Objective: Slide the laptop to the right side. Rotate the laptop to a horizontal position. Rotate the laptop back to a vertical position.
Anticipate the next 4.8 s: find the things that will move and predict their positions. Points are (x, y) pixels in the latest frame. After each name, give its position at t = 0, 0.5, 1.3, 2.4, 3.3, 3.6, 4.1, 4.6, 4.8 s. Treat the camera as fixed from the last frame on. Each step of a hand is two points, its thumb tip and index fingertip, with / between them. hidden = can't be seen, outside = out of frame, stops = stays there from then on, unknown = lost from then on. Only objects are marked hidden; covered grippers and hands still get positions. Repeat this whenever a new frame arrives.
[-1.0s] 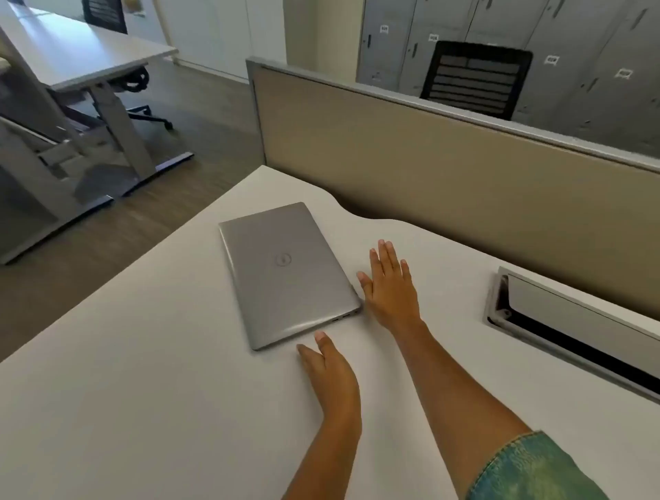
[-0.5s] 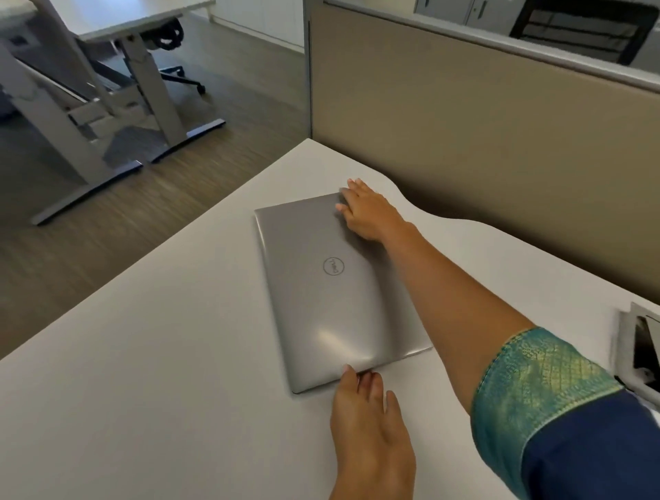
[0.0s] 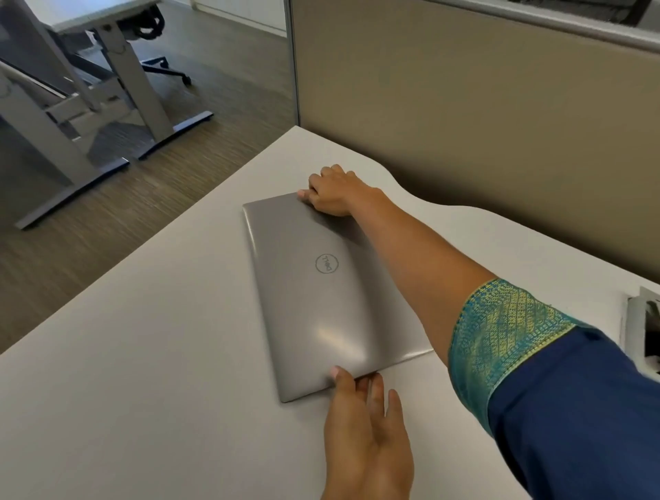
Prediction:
silver Dell laptop: (327, 271) (360, 309) outside hidden hidden outside outside outside outside
left hand: (337, 369)/(358, 370) (317, 390)/(309, 377) outside outside outside outside outside outside outside
right hand: (304, 191)/(317, 190) (383, 223)/(406, 236) outside outside unknown

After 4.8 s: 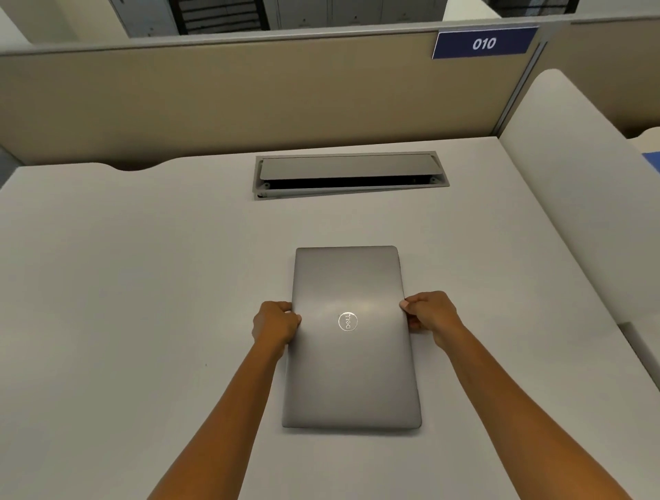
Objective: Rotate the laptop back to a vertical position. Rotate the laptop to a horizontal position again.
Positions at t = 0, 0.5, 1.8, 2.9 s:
silver Dell laptop: (349, 328) (349, 328) (345, 334) (358, 340)
left hand: (297, 317)/(288, 306) (304, 307)/(287, 299) (292, 275)/(284, 271) (277, 326)/(262, 321)
right hand: (399, 304)/(400, 305) (406, 304)/(411, 297) (421, 380)/(416, 367) (438, 328)/(444, 308)

